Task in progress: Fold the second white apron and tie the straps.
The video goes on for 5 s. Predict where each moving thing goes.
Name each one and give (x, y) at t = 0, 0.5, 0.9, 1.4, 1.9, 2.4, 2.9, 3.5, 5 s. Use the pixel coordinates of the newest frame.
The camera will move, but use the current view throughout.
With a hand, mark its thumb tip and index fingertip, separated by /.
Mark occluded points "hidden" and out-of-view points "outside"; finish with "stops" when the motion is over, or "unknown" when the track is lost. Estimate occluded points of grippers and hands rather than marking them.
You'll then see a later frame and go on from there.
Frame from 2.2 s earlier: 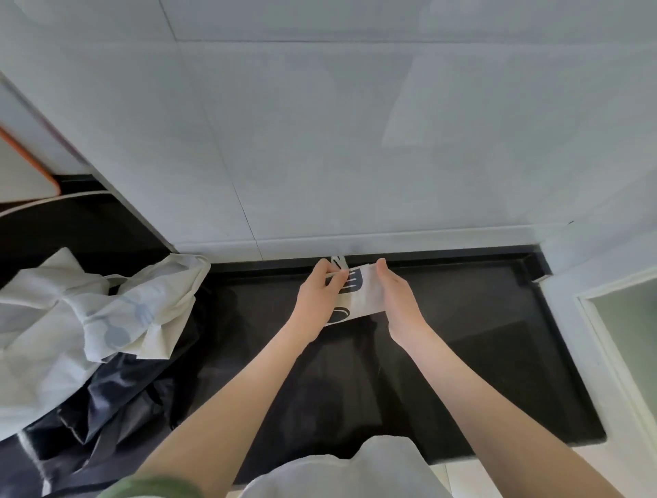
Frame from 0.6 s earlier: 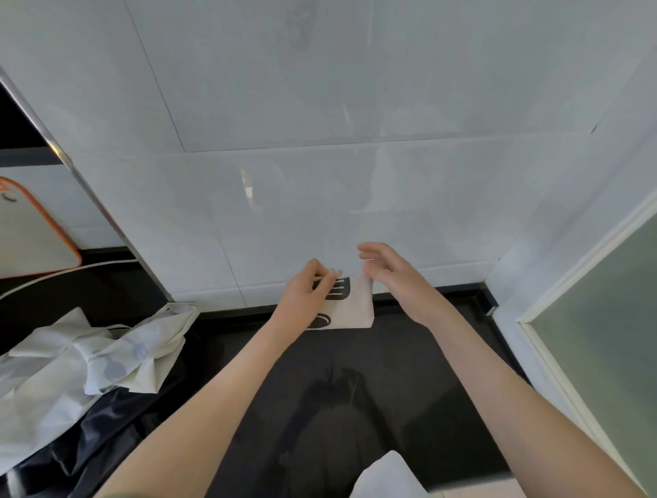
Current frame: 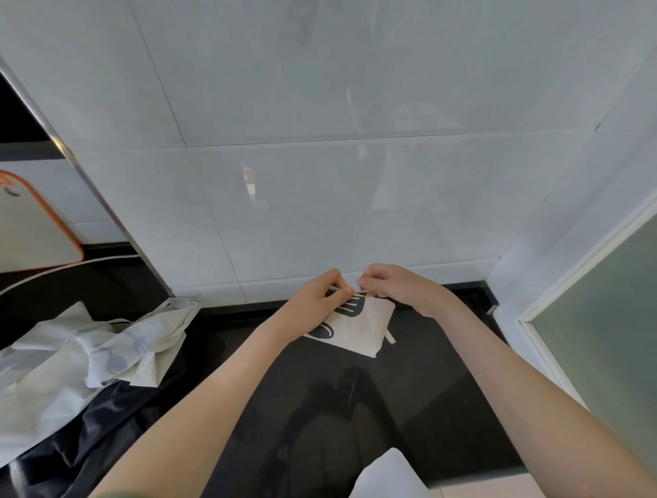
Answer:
folded white apron with black cutlery print: (352, 321) (350, 292) (360, 285) (361, 281) (369, 287) (373, 282) (365, 288) (376, 291) (393, 269)
left hand: (350, 286)/(344, 298) (332, 264)/(329, 274) (341, 257)/(339, 270) (347, 256)/(344, 267) (363, 269)/(362, 277) (350, 259)/(350, 270) (344, 261)/(343, 276) (351, 269)/(347, 276) (399, 256)/(378, 255)
right hand: (356, 280)/(362, 291) (372, 259)/(376, 262) (385, 256)/(384, 257) (376, 259)/(367, 260) (384, 266)/(375, 264) (407, 259)/(385, 262) (377, 285)/(365, 278) (410, 261)/(382, 271) (420, 248)/(398, 256)

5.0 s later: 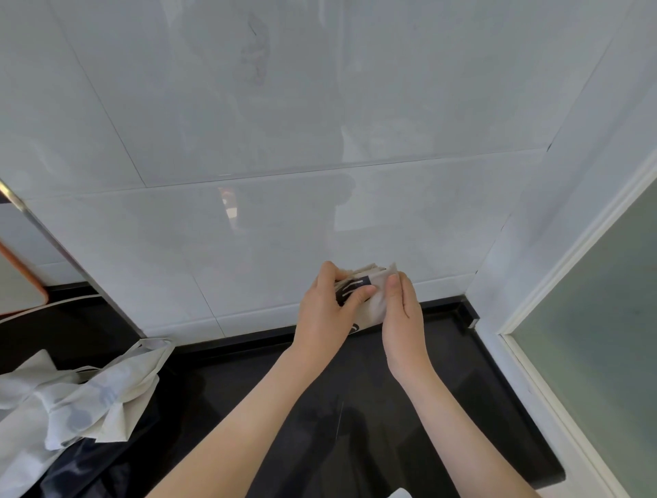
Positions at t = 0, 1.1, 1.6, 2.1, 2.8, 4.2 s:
folded white apron with black cutlery print: (366, 298) (370, 279) (372, 289) (364, 293) (367, 327) (352, 296)
left hand: (371, 285)/(350, 285) (358, 255)/(356, 271) (359, 264)/(356, 279) (360, 266)/(356, 276) (358, 309)/(341, 329) (337, 283)/(332, 291)
right hand: (391, 275)/(371, 284) (378, 262)/(391, 249) (384, 261)/(369, 264) (379, 266)/(357, 270) (378, 286)/(361, 275) (363, 306)/(370, 311)

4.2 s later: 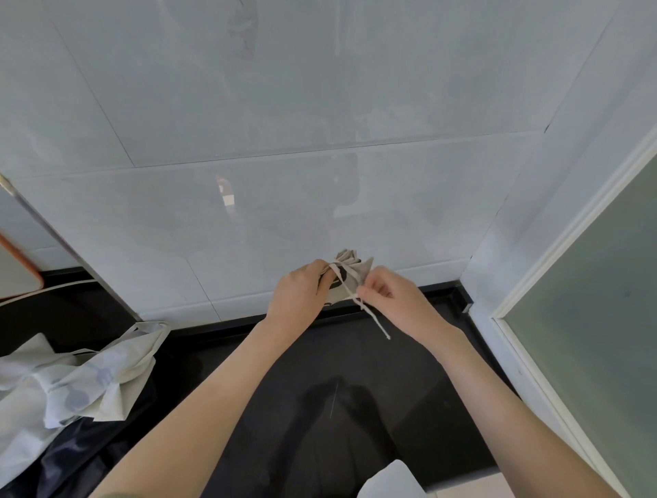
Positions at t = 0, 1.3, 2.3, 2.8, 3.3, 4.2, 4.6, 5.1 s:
folded white apron with black cutlery print: (345, 279) (330, 255) (313, 278) (315, 289) (335, 300) (327, 289) (329, 299) (318, 331)
left hand: (331, 266)/(326, 274) (306, 241)/(312, 263) (294, 283)/(315, 287) (313, 280)/(317, 292) (335, 289)/(332, 296) (326, 277)/(327, 264) (330, 286)/(333, 278) (330, 307)/(322, 291)
right hand: (356, 288)/(363, 293) (333, 277)/(325, 266) (337, 287)/(336, 304) (339, 295)/(342, 314) (345, 263)/(338, 262) (333, 263)/(330, 273) (340, 261)/(327, 252) (322, 283)/(317, 302)

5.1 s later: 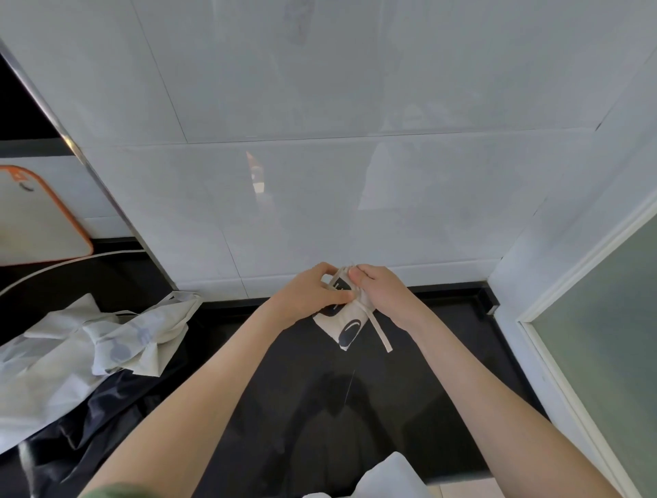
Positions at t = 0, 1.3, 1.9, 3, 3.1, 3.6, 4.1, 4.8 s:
folded white apron with black cutlery print: (343, 313) (318, 305) (319, 330) (304, 375) (305, 375) (306, 378) stops
left hand: (356, 291)/(349, 276) (321, 302)/(323, 295) (317, 329)/(286, 285) (307, 345)/(309, 359) (310, 345)/(313, 359) (329, 368)/(327, 374) (318, 354)/(322, 370) (315, 353)/(313, 364)
right hand: (350, 267)/(343, 286) (333, 297)/(344, 306) (336, 325)/(333, 332) (349, 374)/(342, 379) (347, 383)/(344, 393) (322, 360)/(322, 370) (319, 377)/(322, 368) (319, 359)/(327, 374)

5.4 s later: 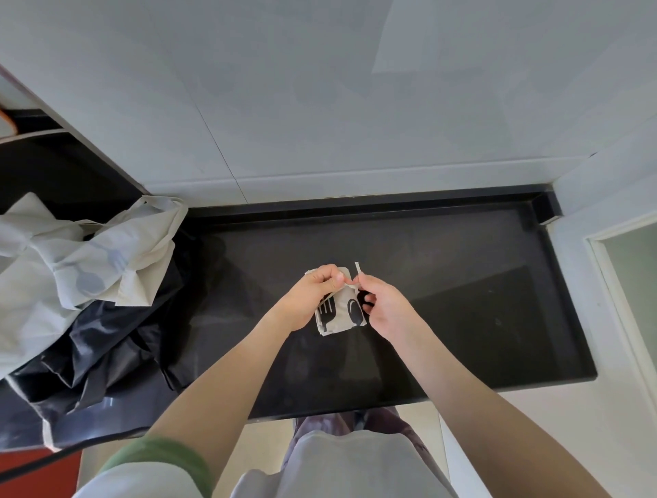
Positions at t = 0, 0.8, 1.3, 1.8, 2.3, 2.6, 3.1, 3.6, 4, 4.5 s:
folded white apron with black cutlery print: (336, 302) (347, 304) (350, 303) (349, 295) stops
left hand: (344, 275)/(347, 287) (344, 273)/(350, 287) (353, 271)/(357, 272) (357, 292)/(356, 289) (355, 288)/(355, 290) (353, 287)/(360, 296) (358, 286)/(357, 293) (360, 293)/(364, 292) (356, 291)/(358, 295) (351, 296)/(361, 298)
right hand: (358, 277)/(353, 285) (351, 296)/(351, 292) (357, 287)/(357, 294) (358, 285)/(362, 294) (373, 303)/(375, 305) (375, 301)/(371, 310) (378, 289)/(378, 309) (364, 300)/(362, 302) (360, 301)/(361, 299) (362, 303)/(364, 307)

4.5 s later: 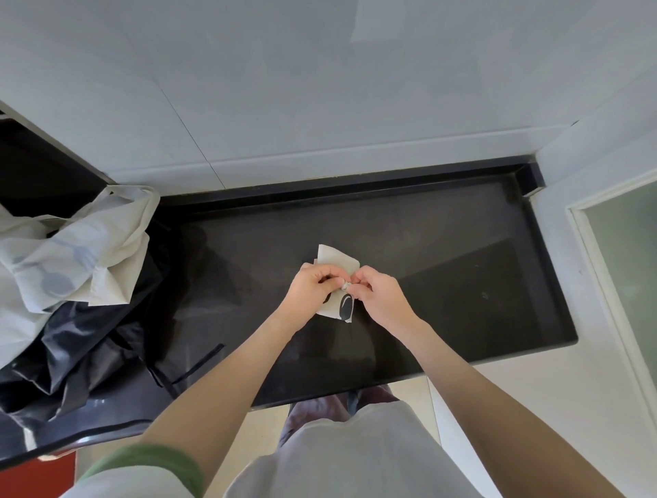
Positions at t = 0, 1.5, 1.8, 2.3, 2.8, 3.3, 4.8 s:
folded white apron with black cutlery print: (336, 282) (329, 281) (327, 276) (322, 277) stops
left hand: (339, 280)/(350, 281) (343, 272)/(340, 270) (324, 288)/(326, 281) (330, 287)/(333, 266) (309, 307)/(335, 284) (330, 279)/(316, 273) (333, 275)/(328, 274)
right hand: (351, 285)/(353, 289) (348, 280)/(343, 287) (347, 276)/(343, 283) (351, 272)/(344, 277) (349, 275)/(339, 277) (348, 274)/(342, 284) (343, 280)/(341, 278)

